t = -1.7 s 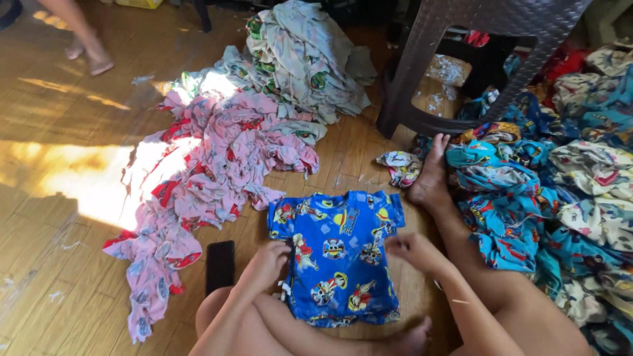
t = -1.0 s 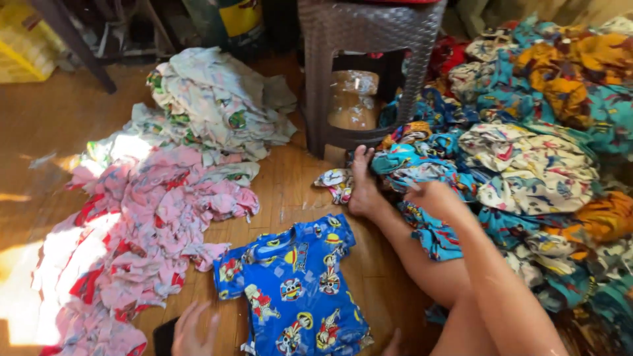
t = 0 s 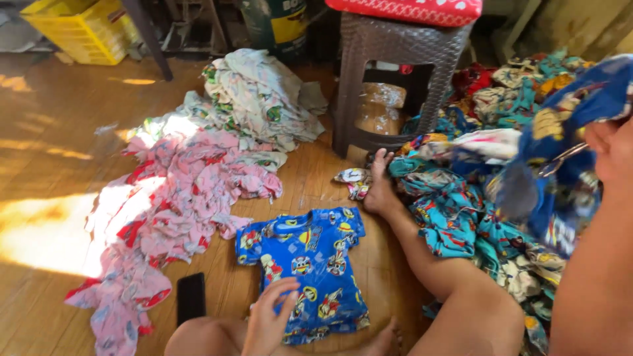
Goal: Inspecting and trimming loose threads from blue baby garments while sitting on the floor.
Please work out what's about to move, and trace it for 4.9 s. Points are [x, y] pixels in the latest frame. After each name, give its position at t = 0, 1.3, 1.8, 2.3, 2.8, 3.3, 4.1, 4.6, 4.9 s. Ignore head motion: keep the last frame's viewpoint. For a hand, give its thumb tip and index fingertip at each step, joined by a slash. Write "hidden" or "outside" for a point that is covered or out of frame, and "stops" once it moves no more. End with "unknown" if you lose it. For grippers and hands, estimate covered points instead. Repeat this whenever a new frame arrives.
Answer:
blue cartoon-print baby shirt: [564, 148] outside outside outside outside outside outside outside outside
metal thread snips: [562, 160] hidden hidden hidden hidden outside hidden hidden [300, 344]
left hand: [296, 297]/[297, 288] outside/[248, 353] outside outside outside/[257, 346] outside/[257, 345] outside/[257, 341] [265, 355]/[246, 339] [265, 355]/[242, 340]
right hand: [632, 87]/[603, 99] outside/[264, 345] [307, 335]/[296, 311] [306, 315]/[300, 315] [313, 309]/[300, 293] [299, 351]/[291, 343] [298, 342]/[292, 343] [302, 337]/[292, 339] [295, 352]/outside

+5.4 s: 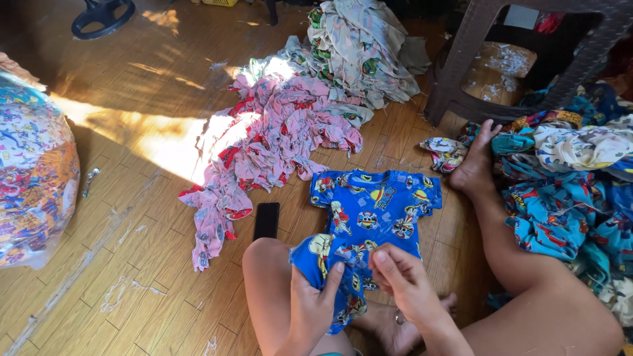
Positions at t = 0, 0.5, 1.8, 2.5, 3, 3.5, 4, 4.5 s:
blue cartoon-print baby shirt: [331, 275] [369, 286] [363, 290] [323, 288] [328, 271] [326, 270] [296, 293] [265, 302]
left hand: [339, 268]/[323, 253] [333, 340]/[316, 334] [334, 300]/[344, 281] [336, 273]/[323, 240] [340, 271]/[317, 240] [343, 272]/[321, 247] [247, 268]/[236, 246] [303, 324]/[303, 312]
right hand: [379, 256]/[369, 269] [426, 234]/[424, 231] [386, 289]/[376, 280] [392, 254]/[377, 235] [377, 275]/[376, 273] [372, 272]/[364, 263] [378, 209]/[378, 193] [354, 289]/[341, 287]

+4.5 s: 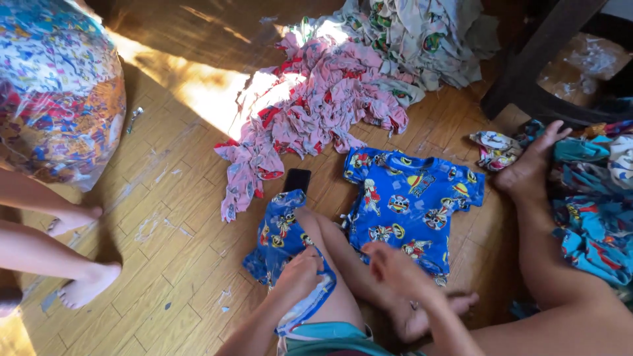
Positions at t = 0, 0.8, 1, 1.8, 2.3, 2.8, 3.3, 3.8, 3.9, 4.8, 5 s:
blue cartoon-print baby shirt: [287, 252] [314, 184] [330, 161] [425, 141] [407, 186] [401, 192] [414, 190] stops
blue cartoon-print baby shirt: hidden hidden hidden hidden outside outside outside outside outside [316, 242] [324, 241]
metal thread snips: hidden hidden hidden hidden [466, 219] [547, 208] outside outside outside [438, 234] [408, 241]
left hand: [319, 281]/[321, 270] [285, 104]/[294, 86] [304, 64]/[311, 53] [349, 85]/[357, 72] [345, 207]/[355, 192] [373, 153]/[367, 139] [336, 175]/[332, 163] [406, 209]/[411, 204] [422, 223]/[430, 218] [274, 242]/[277, 238] [311, 218]/[305, 214]
right hand: [378, 259]/[364, 254] [368, 240]/[360, 216] [355, 243]/[352, 216] [557, 108]/[566, 89] [459, 235]/[451, 224] [466, 178]/[474, 172] outside outside outside [382, 238]/[377, 241] [394, 236]/[389, 235]

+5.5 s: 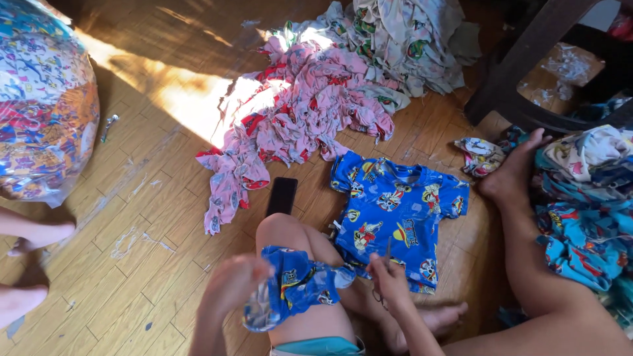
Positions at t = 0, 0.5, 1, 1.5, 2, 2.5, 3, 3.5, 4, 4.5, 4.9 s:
blue cartoon-print baby shirt: [295, 285] [330, 288] [388, 269] [394, 267] [382, 286] [381, 271] [388, 278] [389, 281] [387, 281] [387, 277] [395, 279]
metal thread snips: [386, 265] [416, 263] [463, 260] [467, 248] [425, 236] [412, 268] [416, 272] [434, 270] [418, 271] [421, 269] hidden
left hand: [273, 271]/[262, 283] [355, 256]/[353, 258] [362, 245]/[364, 224] [361, 252]/[368, 233] [381, 277]/[383, 251] [390, 262]/[396, 259] [396, 268]/[403, 266] [394, 262]/[402, 260] [396, 267]/[403, 265] [396, 259]/[403, 260] [402, 269]/[409, 267]
right hand: [375, 257]/[370, 271] [383, 266]/[379, 257] [420, 272]/[413, 257] [429, 259]/[420, 248] [417, 254]/[415, 232] [413, 284]/[408, 275] [413, 285]/[412, 278] [431, 280]/[424, 273] [418, 282]/[414, 280] [416, 282]/[416, 277] [429, 276]/[422, 275]

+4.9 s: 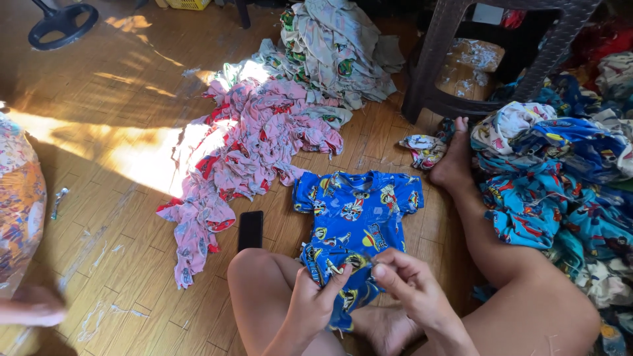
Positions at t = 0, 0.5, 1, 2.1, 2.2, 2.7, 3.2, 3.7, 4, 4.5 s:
blue cartoon-print baby shirt: [338, 282] [338, 278] [347, 319] [352, 291] [339, 292] [320, 262] [324, 275] [285, 315] [263, 290] [254, 257]
metal thread snips: hidden hidden hidden [405, 258] [385, 256] hidden hidden hidden hidden hidden
left hand: [347, 271]/[354, 268] [349, 279]/[345, 284] [327, 331]/[304, 337] [318, 283]/[318, 271] [324, 274]/[331, 243] [324, 258]/[289, 212] [329, 272]/[293, 223] [225, 291]/[217, 273] [277, 306]/[277, 286] [236, 215]/[245, 205]
right hand: [378, 271]/[373, 273] [373, 281]/[371, 264] [389, 282]/[381, 260] [391, 256]/[386, 246] [372, 259]/[371, 244] [384, 253]/[365, 256] [378, 262]/[369, 268] [362, 224]/[362, 218] [333, 270]/[330, 264] [269, 324]/[271, 302]

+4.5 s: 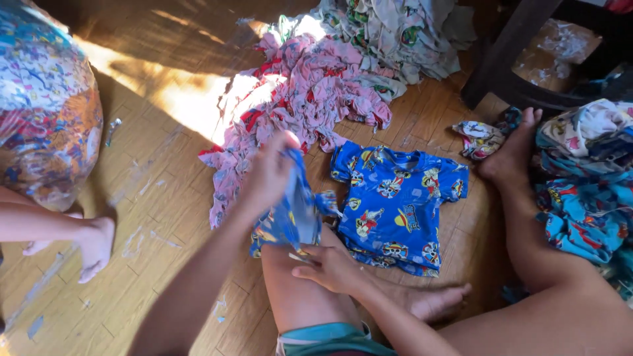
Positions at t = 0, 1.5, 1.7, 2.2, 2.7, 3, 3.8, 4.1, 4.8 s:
blue cartoon-print baby shirt: [292, 208] [462, 156] [459, 188] [416, 152] [394, 187] [392, 193] [416, 184] stops
blue cartoon-print baby shirt: hidden hidden hidden hidden outside outside [620, 106] [506, 194] [486, 219]
metal thread snips: hidden [521, 81] [631, 76] [539, 177] hidden hidden outside outside [584, 228]
left hand: [287, 162]/[298, 152] [418, 161]/[404, 146] [375, 171]/[354, 162] [331, 165]/[346, 165] [345, 146]/[346, 143] [340, 137]/[341, 137] [393, 175]/[398, 164] [419, 209]/[409, 206] [449, 210]/[465, 203]
right hand: [300, 272]/[304, 253] [469, 113]/[485, 102] [553, 99]/[563, 89] [503, 188]/[497, 184] [464, 158]/[475, 147] [456, 164]/[452, 163] outside [623, 142]/[607, 152] [534, 205]/[521, 207]

